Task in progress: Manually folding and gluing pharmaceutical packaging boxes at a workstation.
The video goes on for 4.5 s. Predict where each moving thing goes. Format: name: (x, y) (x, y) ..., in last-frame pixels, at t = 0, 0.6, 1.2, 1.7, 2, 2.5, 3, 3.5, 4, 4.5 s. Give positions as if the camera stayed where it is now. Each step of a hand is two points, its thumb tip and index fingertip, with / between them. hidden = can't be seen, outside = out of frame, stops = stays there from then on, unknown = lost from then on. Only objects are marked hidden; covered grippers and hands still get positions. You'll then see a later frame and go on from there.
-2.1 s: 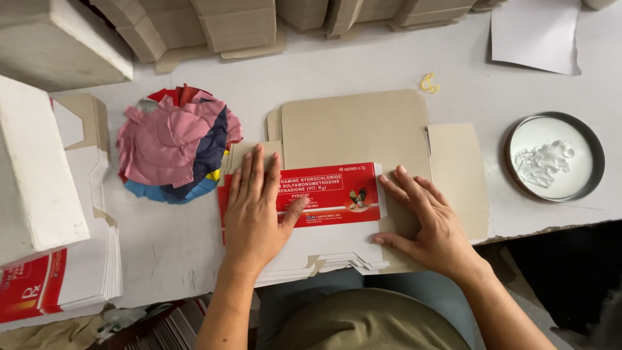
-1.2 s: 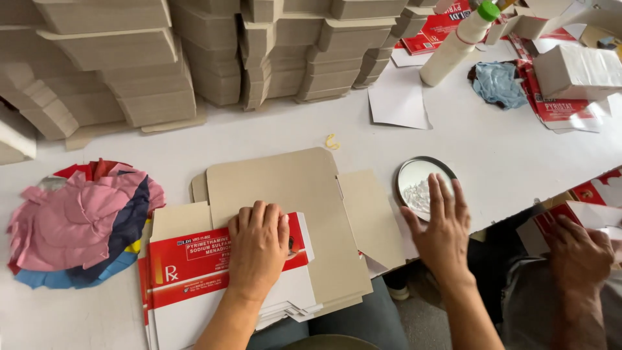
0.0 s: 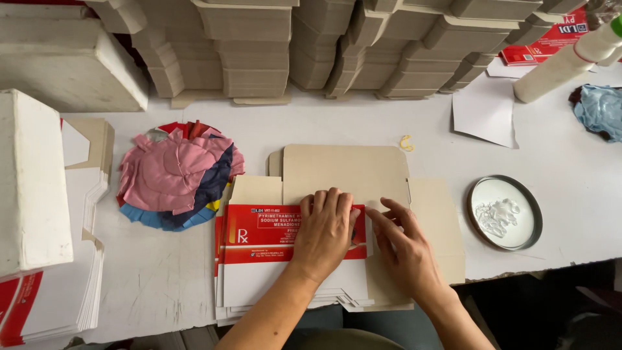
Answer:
red and white carton blank: (335, 224) (337, 223) (340, 223) (339, 224) (327, 228) (323, 229) (325, 221) (331, 224) hidden hidden
red and white carton blank: hidden hidden hidden hidden hidden hidden hidden outside (348, 209) (344, 219)
left hand: (358, 210)/(347, 202) (360, 211)/(347, 202) (361, 210)/(349, 205) (358, 213)/(351, 203) (357, 216)/(350, 202) (369, 228)/(364, 207) (380, 252)/(369, 199) (381, 253)/(365, 202) (371, 249)/(354, 206) (322, 224)/(308, 191)
right hand: (380, 231)/(369, 209) (386, 263)/(371, 238) (393, 284)/(371, 258) (472, 258)/(492, 228) (383, 242)/(390, 205) (374, 244)/(385, 201) (363, 268)/(397, 183) outside (410, 283)/(423, 215) (429, 275)/(418, 198)

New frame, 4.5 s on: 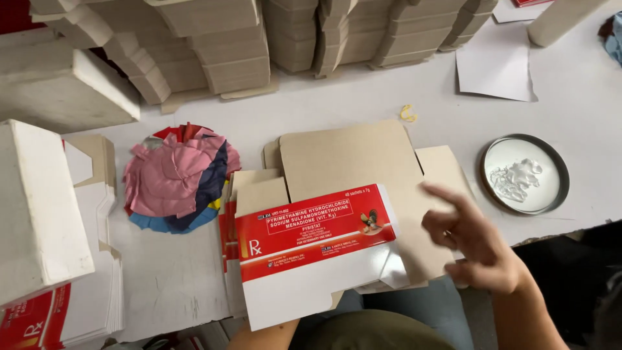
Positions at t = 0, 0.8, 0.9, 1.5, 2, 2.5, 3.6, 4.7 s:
red and white carton blank: (348, 214) (352, 214) (352, 214) (354, 215) (353, 212) (355, 216) (359, 215) (361, 215)
left hand: (328, 219)/(310, 187) (287, 214)/(268, 182) (295, 216)/(272, 185) (309, 225)/(275, 186) (370, 199)/(357, 185) (372, 201)/(356, 191) (376, 202)/(363, 189) (378, 199)/(363, 196)
right hand: (442, 264)/(424, 184) (371, 243)/(381, 184) (372, 244)/(381, 184) (370, 249)/(382, 187) (431, 220)/(468, 179) (489, 208)/(517, 183) (405, 217)/(389, 194) (427, 275)/(396, 246)

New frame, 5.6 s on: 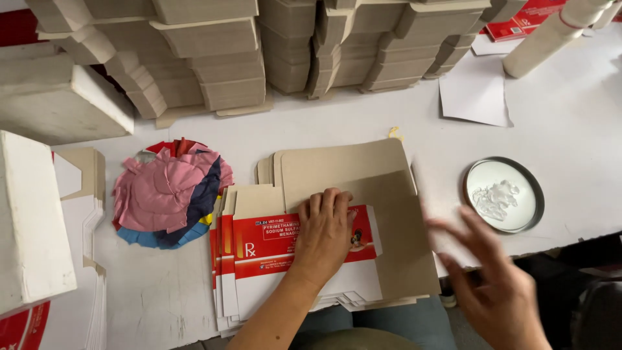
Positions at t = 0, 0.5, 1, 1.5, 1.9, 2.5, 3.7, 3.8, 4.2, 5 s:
red and white carton blank: (345, 226) (326, 227) (325, 222) (324, 227) (328, 226) hidden hidden hidden hidden hidden
red and white carton blank: hidden hidden hidden hidden outside (352, 209) (345, 220) (345, 219) (347, 216) (340, 220)
left hand: (353, 215)/(347, 197) (368, 224)/(360, 200) (380, 263)/(363, 196) (382, 263)/(362, 196) (384, 264)/(363, 192) (375, 243)/(354, 179) (301, 229)/(277, 189) (301, 228)/(277, 189) (312, 225)/(313, 180) (358, 205)/(344, 200)
right hand: (448, 249)/(470, 203) (381, 236)/(379, 199) (370, 245)/(381, 195) (375, 217)/(388, 160) outside (421, 273)/(423, 215) (369, 264)/(384, 201) (368, 265)/(384, 201) (369, 261)/(387, 202) (470, 212)/(495, 187)

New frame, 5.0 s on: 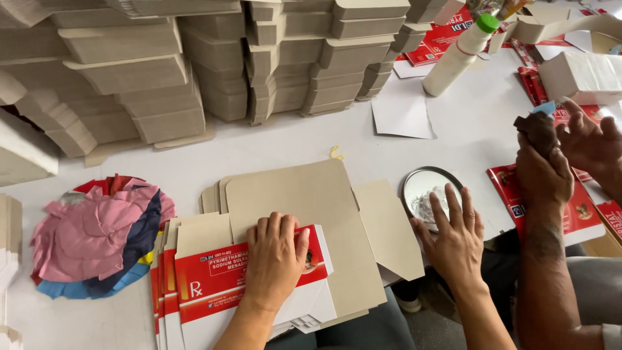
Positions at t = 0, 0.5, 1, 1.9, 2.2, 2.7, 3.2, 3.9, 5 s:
red and white carton blank: (294, 249) (298, 249) (298, 246) (300, 248) (301, 248) (294, 249) (281, 250) (279, 249) (275, 253)
left hand: (309, 232)/(295, 229) (312, 232)/(301, 226) (312, 229)/(301, 224) (314, 229)/(302, 227) (314, 230)/(303, 228) (305, 234)/(301, 225) (313, 233)/(303, 226) (319, 237)/(303, 224) (335, 270)/(318, 226)
right hand: (413, 223)/(431, 197) (355, 241)/(349, 219) (334, 240)/(319, 223) (353, 291)/(335, 272) (356, 288)/(342, 277) (381, 257)/(386, 213) (333, 251)/(328, 217) (318, 296)/(329, 214) (333, 255)/(329, 211)

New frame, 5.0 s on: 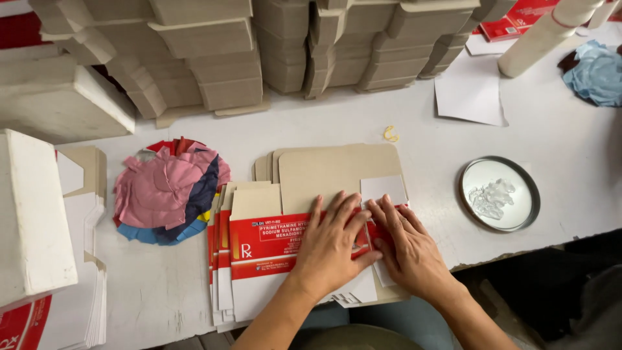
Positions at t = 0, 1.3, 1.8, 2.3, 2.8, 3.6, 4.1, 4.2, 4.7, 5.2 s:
red and white carton blank: hidden (330, 230) (340, 223) (345, 221) (340, 222) (338, 226) (342, 224) stops
left hand: (380, 256)/(366, 210) (323, 223)/(308, 189) (205, 212)/(201, 188) (301, 241)/(264, 202) (312, 239)/(296, 188) (359, 211)/(347, 199) (356, 209)/(349, 204) stops
right hand: (379, 241)/(382, 196) (387, 264)/(390, 209) (370, 254)/(385, 211) (366, 274)/(386, 211) (364, 274)/(387, 213) (466, 216)/(489, 190) (406, 231)/(396, 206) (386, 230)/(371, 209) (385, 231)/(368, 208) (394, 266)/(374, 240)

